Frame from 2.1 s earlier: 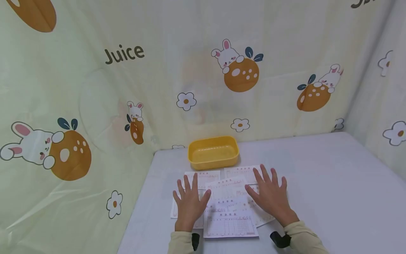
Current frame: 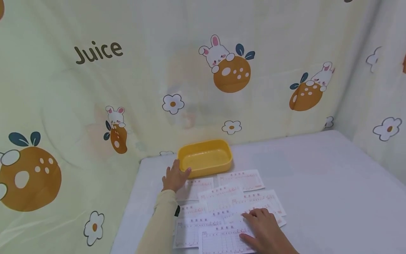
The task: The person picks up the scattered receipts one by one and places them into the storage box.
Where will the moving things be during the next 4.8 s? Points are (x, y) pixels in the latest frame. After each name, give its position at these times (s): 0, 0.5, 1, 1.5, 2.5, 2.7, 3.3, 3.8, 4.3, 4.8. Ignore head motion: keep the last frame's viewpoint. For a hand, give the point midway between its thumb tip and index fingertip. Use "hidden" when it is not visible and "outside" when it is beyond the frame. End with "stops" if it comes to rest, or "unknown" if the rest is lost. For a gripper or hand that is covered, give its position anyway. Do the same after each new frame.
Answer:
white receipt with blue grid: (225, 240) (226, 240) (229, 240) (239, 223) (232, 146) (229, 139) (213, 137) (204, 149) (205, 160) (204, 161)
right hand: (246, 223) (247, 227) (250, 222) (261, 207) (256, 141) (252, 133) (234, 131) (221, 138) (218, 143) (222, 145)

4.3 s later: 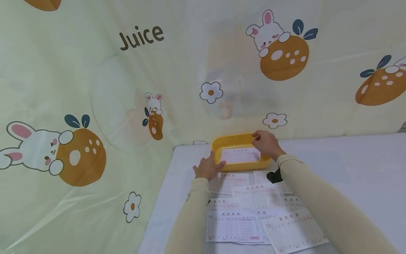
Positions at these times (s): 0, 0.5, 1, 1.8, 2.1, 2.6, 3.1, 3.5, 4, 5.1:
white receipt with red print: (294, 230) (294, 230) (294, 230) (294, 230) (294, 230) (302, 236) (303, 236) (305, 235) (305, 229) (307, 224)
right hand: (257, 139) (262, 141) (276, 152) (313, 196) (315, 204) (315, 213) (317, 215) (318, 213) (322, 210) (325, 206)

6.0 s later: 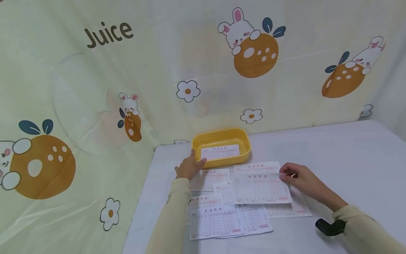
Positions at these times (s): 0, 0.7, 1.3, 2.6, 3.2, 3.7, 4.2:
white receipt with red print: (262, 188) (246, 165) (231, 144) (221, 150) (217, 151) stops
right hand: (283, 175) (269, 154) (254, 138) (242, 136) (235, 139) (232, 151) (237, 169)

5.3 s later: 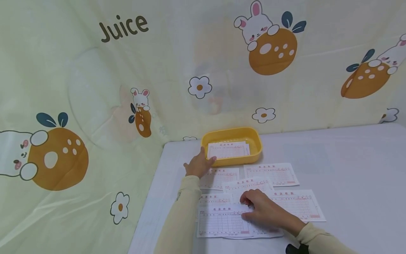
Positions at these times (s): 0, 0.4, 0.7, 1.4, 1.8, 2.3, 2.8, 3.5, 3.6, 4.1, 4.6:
white receipt with blue grid: (225, 222) (225, 222) (225, 222) (225, 219) (226, 216) (228, 210) (235, 196) (239, 163) (239, 157) (237, 139) (236, 132)
right hand: (246, 208) (246, 209) (246, 208) (248, 203) (250, 199) (254, 194) (260, 184) (266, 154) (266, 150) (262, 133) (260, 125)

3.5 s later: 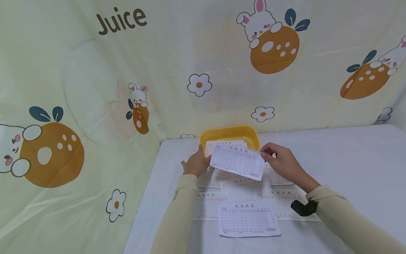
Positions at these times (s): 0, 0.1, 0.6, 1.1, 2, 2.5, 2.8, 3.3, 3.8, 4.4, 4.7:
white receipt with blue grid: (237, 162) (238, 156) (236, 138) (235, 131) (233, 133) (236, 145) stops
right hand: (265, 153) (265, 149) (261, 132) (260, 125) (255, 127) (253, 132) (254, 131) (258, 137) (267, 156) (279, 189) (273, 203)

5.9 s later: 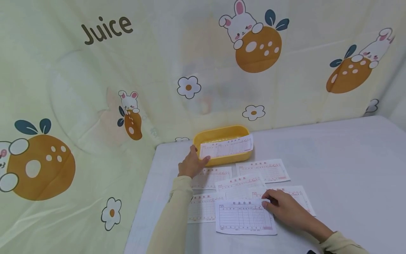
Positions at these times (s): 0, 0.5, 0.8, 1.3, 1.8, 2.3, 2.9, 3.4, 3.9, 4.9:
white receipt with blue grid: (246, 217) (246, 217) (246, 217) (247, 214) (249, 206) (247, 188) (242, 168) (235, 148) (230, 136) (230, 144)
right hand: (266, 201) (269, 201) (269, 201) (271, 199) (275, 192) (274, 178) (269, 160) (261, 141) (253, 129) (244, 130)

